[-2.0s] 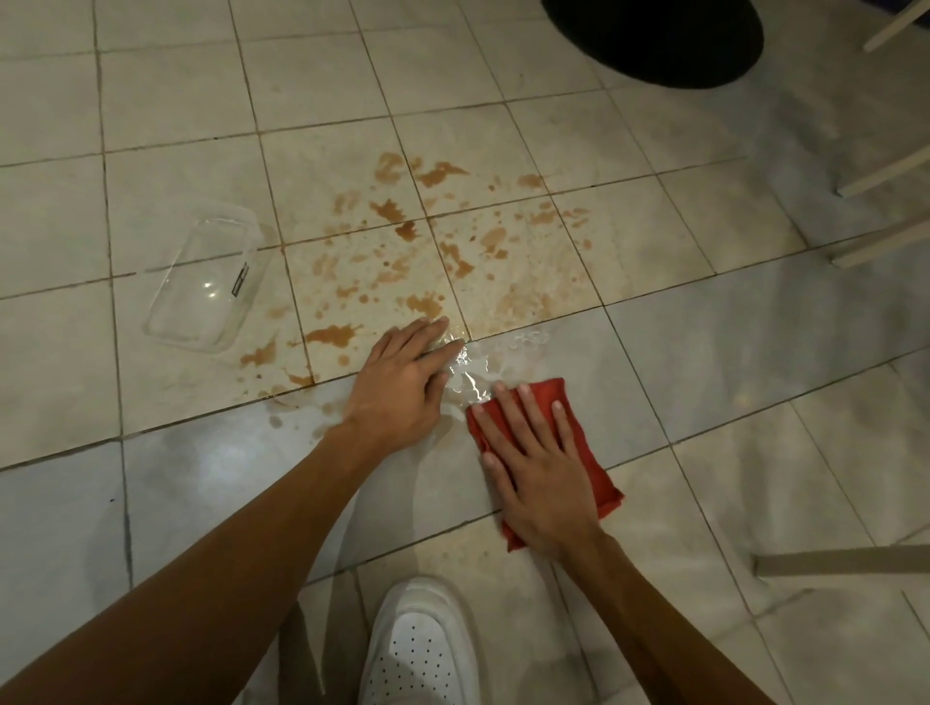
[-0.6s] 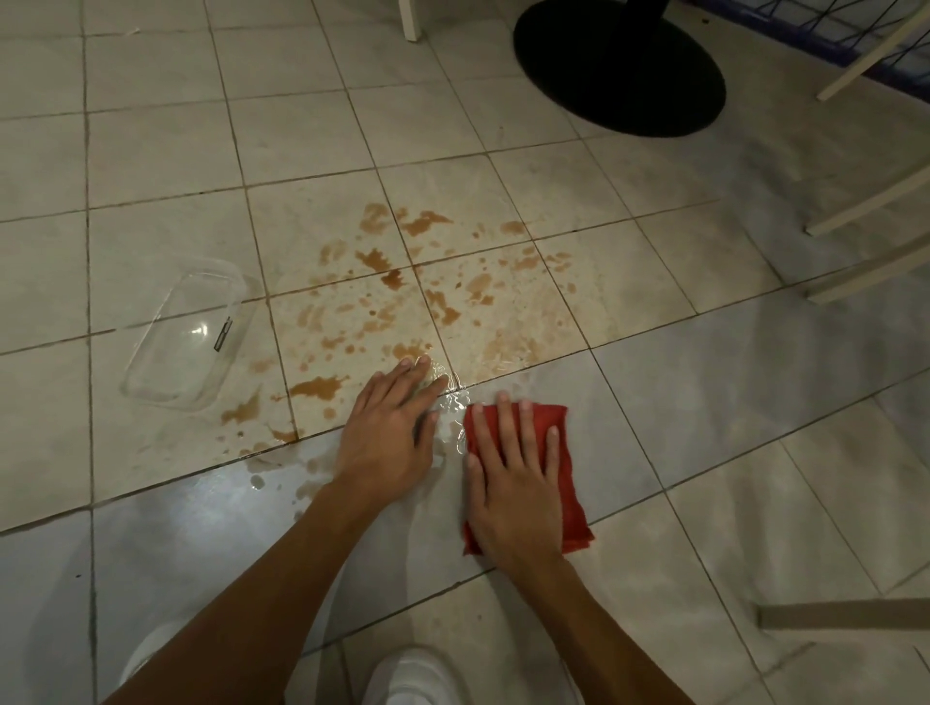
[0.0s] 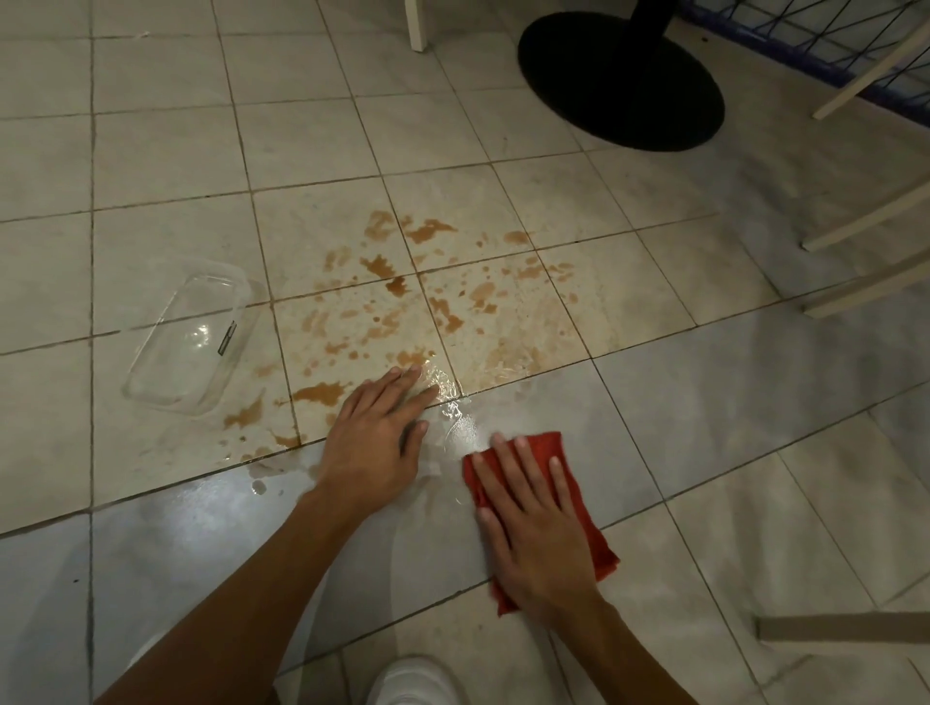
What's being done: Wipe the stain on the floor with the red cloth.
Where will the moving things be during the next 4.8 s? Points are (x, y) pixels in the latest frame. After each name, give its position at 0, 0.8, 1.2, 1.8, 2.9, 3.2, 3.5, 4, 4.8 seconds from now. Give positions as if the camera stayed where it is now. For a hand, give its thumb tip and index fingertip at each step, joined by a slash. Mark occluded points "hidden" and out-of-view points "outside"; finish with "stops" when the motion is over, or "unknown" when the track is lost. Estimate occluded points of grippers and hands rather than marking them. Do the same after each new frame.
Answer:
red cloth: (536, 519) (511, 524) (502, 534) (508, 495) (469, 537) (484, 480) (498, 495) (492, 475) (502, 480)
left hand: (423, 417)/(430, 381) (415, 419)/(423, 385) (408, 419)/(418, 385) (401, 416)/(410, 385) (389, 417)/(402, 386) (378, 415)/(392, 383) stops
right hand: (483, 505)/(484, 450) (460, 526)/(446, 473) (451, 543)/(432, 490) (456, 496)/(444, 444) (419, 555)/(392, 504) (430, 478)/(420, 426) (450, 505)/(428, 457) (443, 473)/(427, 425) (451, 482)/(436, 432)

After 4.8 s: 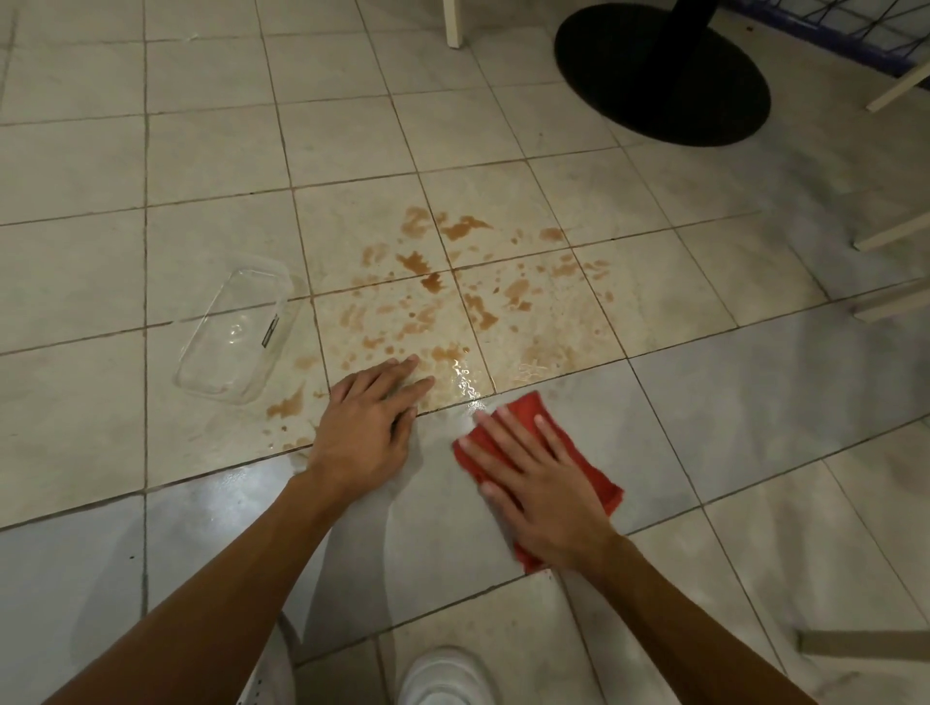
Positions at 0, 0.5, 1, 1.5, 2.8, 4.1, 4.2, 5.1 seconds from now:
red cloth: (536, 478) (574, 466) (588, 450) (576, 415) (584, 432) (552, 422) (541, 407) (535, 407)
left hand: (412, 408)/(428, 380) (437, 390)/(449, 357) (463, 372)/(468, 339) (461, 370)/(467, 339) (454, 366)/(463, 334) (438, 367)/(448, 334) (439, 366)/(448, 334) (424, 370)/(435, 337)
right hand: (485, 479)/(471, 428) (527, 443)/(532, 395) (549, 415)/(566, 372) (537, 385)/(555, 342) (536, 407)/(553, 361) (509, 396)/(521, 351) (504, 373)/(521, 332) (486, 387)/(489, 342)

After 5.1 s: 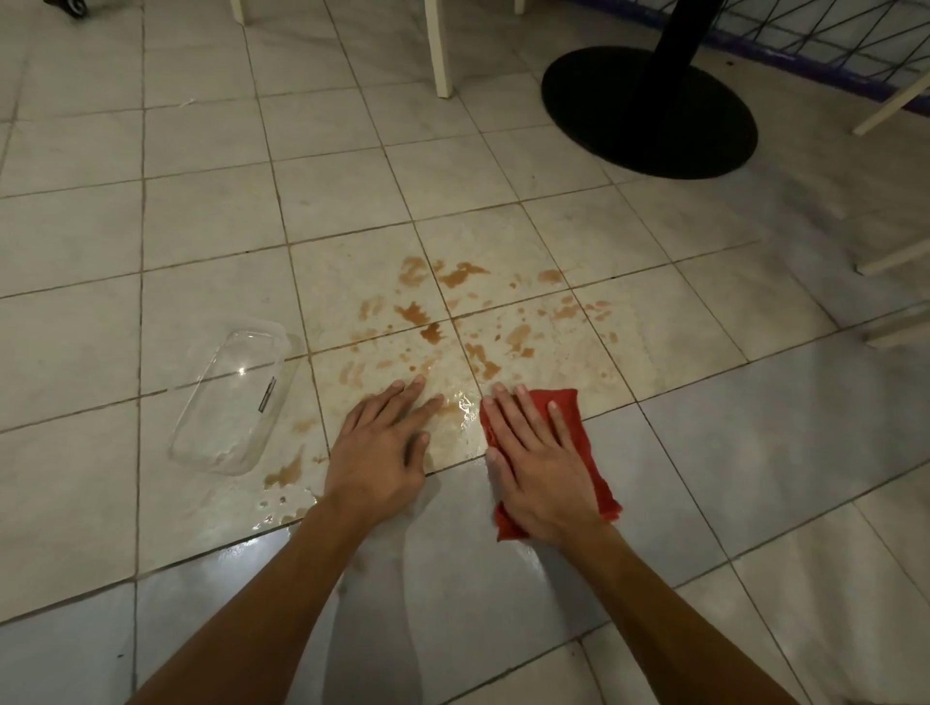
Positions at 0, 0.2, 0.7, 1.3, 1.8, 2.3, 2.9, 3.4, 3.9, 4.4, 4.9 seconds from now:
red cloth: (545, 462) (525, 527) (545, 511) (585, 445) (605, 444) (606, 431) (586, 410) (571, 400) (559, 403) (545, 417) (546, 439)
left hand: (427, 429)/(438, 392) (423, 429)/(437, 392) (430, 424)/(442, 388) (484, 373)/(483, 335) (485, 372)/(485, 335) (484, 374)/(486, 337) (482, 376)/(483, 342) (474, 379)/(478, 345) (473, 381)/(477, 348) (456, 379)/(458, 347) (447, 379)/(453, 346)
right hand: (493, 444)/(493, 394) (469, 536)/(450, 479) (491, 508)/(482, 452) (540, 421)/(548, 374) (556, 427)/(560, 377) (556, 412)/(562, 364) (553, 370)/(571, 333) (531, 369)/(543, 328) (518, 378)/(523, 336) (500, 401)/(502, 355) (499, 423)/(500, 376)

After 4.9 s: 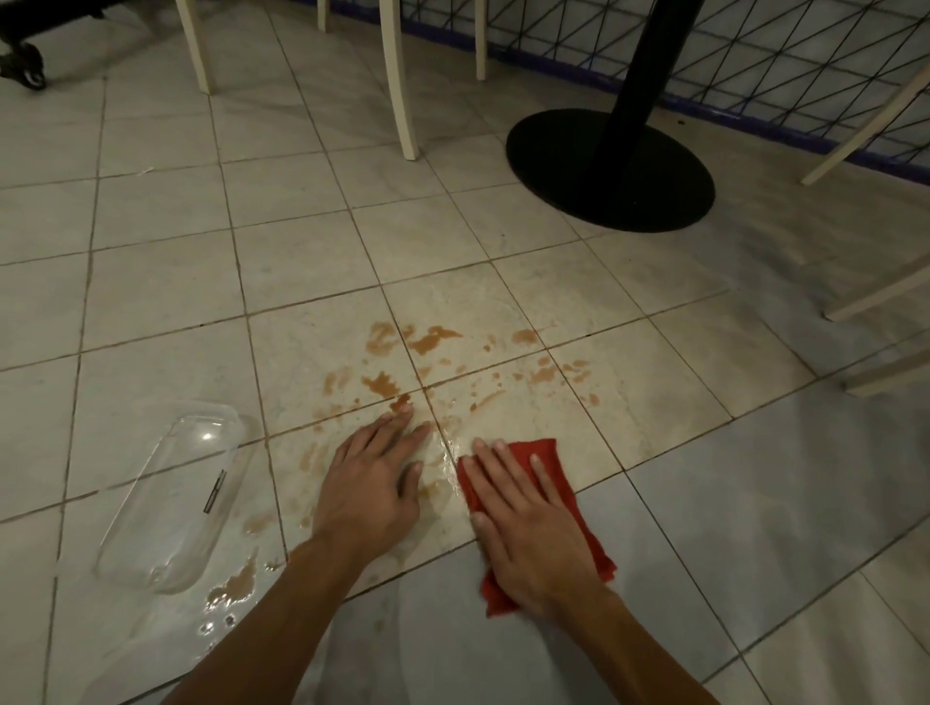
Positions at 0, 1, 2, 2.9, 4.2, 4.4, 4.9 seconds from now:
red cloth: (529, 523) (533, 487) (556, 468) (598, 463) (581, 437) (610, 424) (604, 414)
left hand: (417, 461)/(424, 421) (409, 462)/(421, 421) (420, 456)/(430, 415) (461, 423)/(465, 382) stops
right hand: (477, 508)/(475, 452) (500, 446)/(529, 405) (522, 424)/(553, 389) (555, 440)/(564, 394) (537, 420)/(537, 376) (574, 392)/(589, 357) (567, 383)/(578, 347)

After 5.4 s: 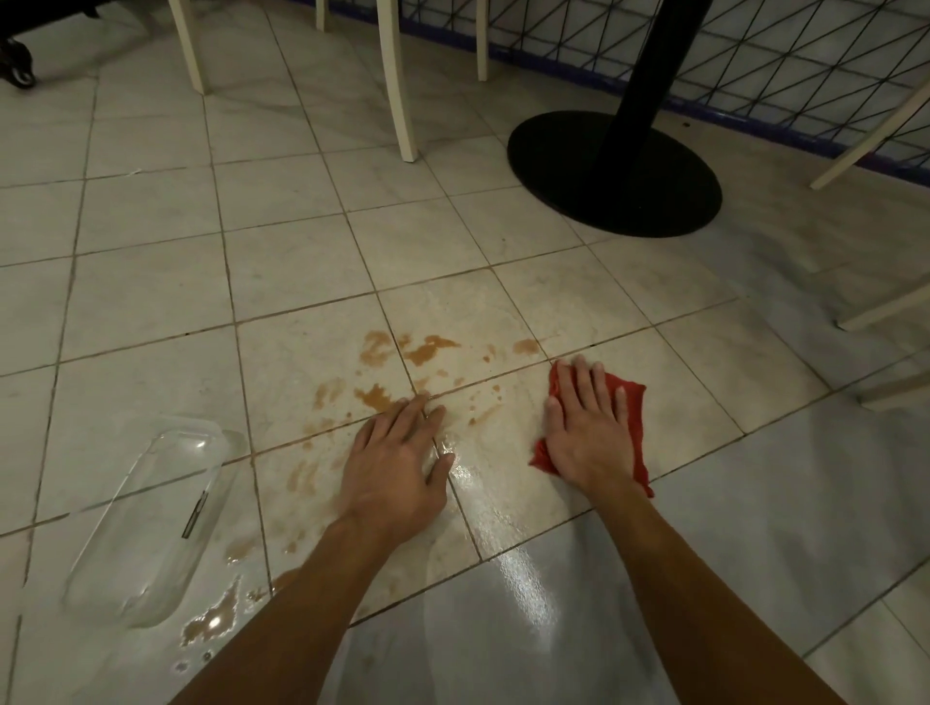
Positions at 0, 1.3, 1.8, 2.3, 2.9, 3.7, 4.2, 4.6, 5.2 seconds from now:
red cloth: (593, 427) (587, 464) (565, 463) (536, 450) (519, 494) (555, 447) (551, 432) (511, 429) (559, 421)
left hand: (447, 448)/(436, 400) (443, 449)/(430, 399) (439, 454)/(428, 403) (432, 455)/(424, 404) (414, 451)/(417, 404) (410, 454)/(411, 410) (418, 426)/(410, 380) stops
right hand: (554, 394)/(567, 356) (545, 440)/(550, 392) (523, 433)/(534, 386) (490, 427)/(494, 380) (470, 484)/(463, 431) (510, 420)/(524, 375) (508, 409)/(515, 363) (465, 420)/(459, 373) (518, 402)/(521, 358)

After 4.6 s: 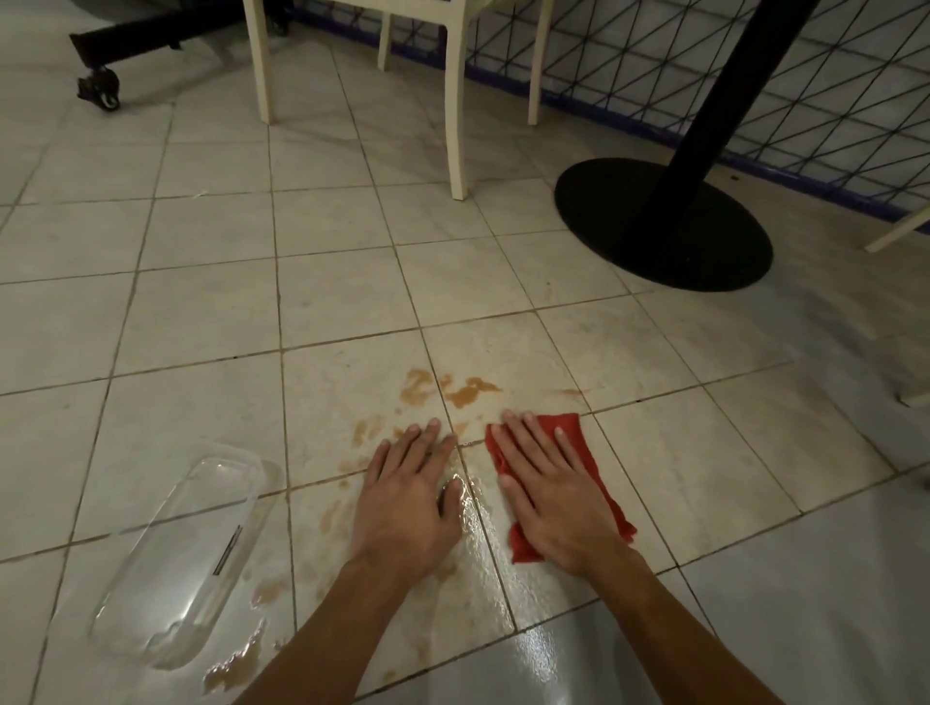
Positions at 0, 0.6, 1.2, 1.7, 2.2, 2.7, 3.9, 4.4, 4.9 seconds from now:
red cloth: (554, 486) (605, 482) (594, 483) (549, 460) (531, 446) (527, 459) (560, 453) (566, 560) (580, 625)
left hand: (455, 476)/(450, 428) (454, 476)/(449, 428) (457, 475)/(451, 427) (449, 476)/(443, 432) (439, 481)/(429, 435) (436, 486)/(427, 439) (425, 503)/(415, 452) (424, 536)/(412, 474) (424, 568)/(409, 496)
right hand: (506, 472)/(502, 421) (562, 458)/(566, 409) (549, 462)/(549, 413) (505, 442)/(501, 396) (485, 431)/(481, 386) (480, 446)/(474, 399) (517, 428)/(522, 385) (517, 540)/(516, 476) (529, 597)/(536, 520)

